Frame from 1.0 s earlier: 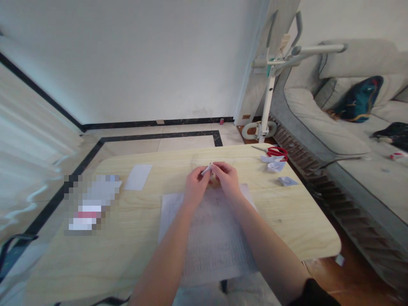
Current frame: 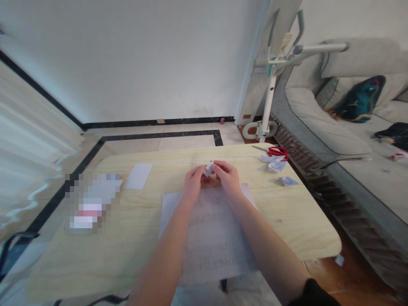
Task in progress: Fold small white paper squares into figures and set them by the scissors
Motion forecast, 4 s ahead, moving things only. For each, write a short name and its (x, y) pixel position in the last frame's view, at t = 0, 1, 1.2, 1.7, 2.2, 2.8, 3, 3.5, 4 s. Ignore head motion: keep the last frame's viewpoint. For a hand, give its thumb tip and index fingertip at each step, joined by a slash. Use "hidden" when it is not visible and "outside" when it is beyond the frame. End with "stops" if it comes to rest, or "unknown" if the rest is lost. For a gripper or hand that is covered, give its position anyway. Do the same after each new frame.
right hand: (213, 165)/(212, 164) (215, 166)/(211, 163) (215, 166)/(210, 162) (212, 167)/(211, 164) (213, 165)/(212, 167) (215, 164)/(212, 167) (215, 164)/(213, 167) (213, 166)/(212, 171) (213, 166)/(213, 173)

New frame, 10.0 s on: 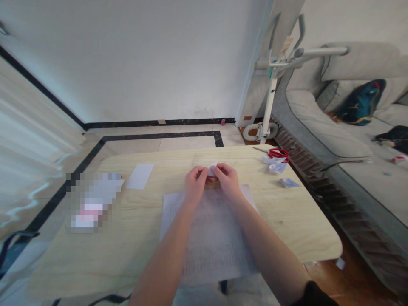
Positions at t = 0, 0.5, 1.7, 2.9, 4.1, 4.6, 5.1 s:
left hand: (208, 169)/(211, 174) (206, 169)/(209, 175) (208, 169)/(213, 165) (207, 168)/(209, 169) stops

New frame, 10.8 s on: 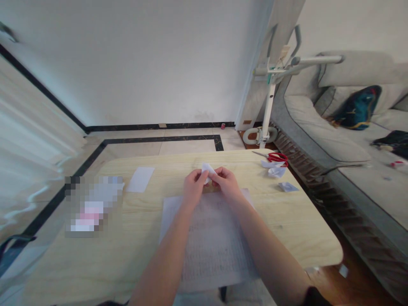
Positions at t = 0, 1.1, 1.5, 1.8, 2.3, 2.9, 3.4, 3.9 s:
small white folded paper: (208, 172) (204, 179) (205, 180) (206, 180) (207, 181) (204, 177) (215, 171) (217, 170)
left hand: (207, 171)/(209, 175) (207, 171)/(208, 173) (203, 168)/(207, 173) (204, 169)/(208, 172) (203, 169)/(206, 176) (200, 168)/(201, 169) (209, 172)/(209, 176) (211, 174)/(211, 182)
right hand: (210, 173)/(214, 177) (208, 174)/(210, 176) (208, 174)/(211, 176) (208, 174)/(211, 176) (209, 173)/(212, 176) (208, 175)/(211, 175) (217, 169)/(217, 170) (213, 171)/(216, 176)

